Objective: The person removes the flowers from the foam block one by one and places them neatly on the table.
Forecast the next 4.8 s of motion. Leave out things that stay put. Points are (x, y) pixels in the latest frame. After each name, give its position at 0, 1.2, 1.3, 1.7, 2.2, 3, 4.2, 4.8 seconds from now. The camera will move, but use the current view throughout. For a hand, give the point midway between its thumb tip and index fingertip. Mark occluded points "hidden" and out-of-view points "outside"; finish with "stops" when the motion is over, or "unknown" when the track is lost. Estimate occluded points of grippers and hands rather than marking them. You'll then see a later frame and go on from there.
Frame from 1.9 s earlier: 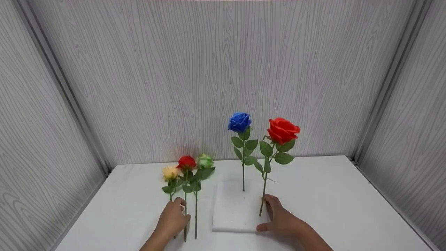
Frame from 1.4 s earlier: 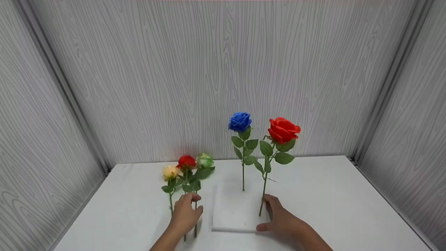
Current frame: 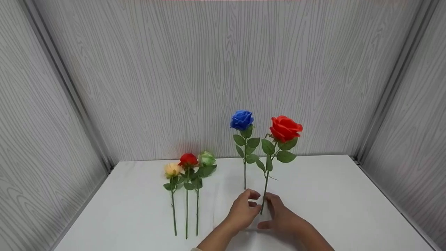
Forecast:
red rose: (272, 156) (271, 156) (271, 156) (269, 154) (268, 154) (264, 150) (248, 147) (234, 147)
left hand: (258, 197) (262, 198) (262, 197) (261, 197) (261, 194) (259, 193) (245, 192) (234, 192)

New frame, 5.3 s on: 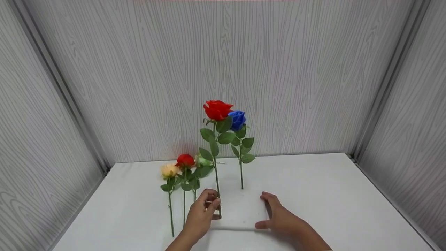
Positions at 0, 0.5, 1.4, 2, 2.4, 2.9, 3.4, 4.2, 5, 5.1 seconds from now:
red rose: (215, 149) (204, 151) (204, 162) (206, 170) (208, 175) (210, 180) (211, 185) stops
left hand: (218, 194) (208, 194) (200, 202) (197, 205) (198, 208) (198, 210) (200, 211) (201, 213) (199, 210) (199, 206)

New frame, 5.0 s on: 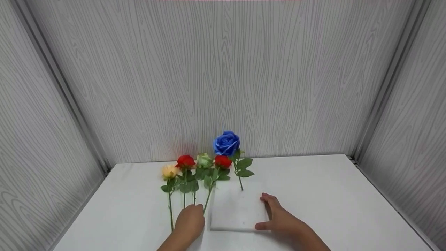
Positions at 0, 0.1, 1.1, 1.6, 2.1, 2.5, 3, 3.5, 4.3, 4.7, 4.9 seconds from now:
blue rose: (234, 158) (234, 158) (234, 158) (234, 158) (234, 158) (234, 158) (236, 158) (243, 163) (229, 148) (230, 141) (236, 140)
left hand: (199, 211) (199, 208) (210, 201) (226, 199) (236, 189) (239, 185) (240, 183) (241, 183) stops

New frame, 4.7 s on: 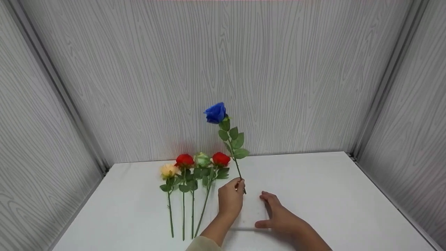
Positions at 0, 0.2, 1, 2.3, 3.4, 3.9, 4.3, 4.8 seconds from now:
blue rose: (229, 141) (235, 140) (237, 143) (219, 150) (208, 150) (193, 154) (186, 157) (173, 159)
left hand: (242, 179) (242, 179) (239, 183) (220, 187) (210, 189) (199, 192) (192, 195) (178, 198)

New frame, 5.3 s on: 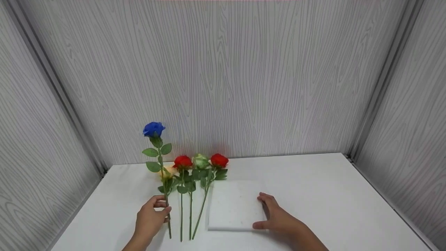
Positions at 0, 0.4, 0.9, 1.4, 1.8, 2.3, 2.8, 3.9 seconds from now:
blue rose: (161, 164) (153, 171) (151, 179) (151, 188) (151, 191) (151, 193) stops
left hand: (166, 200) (160, 205) (156, 212) (154, 218) (153, 220) (151, 222) (149, 223) (153, 218)

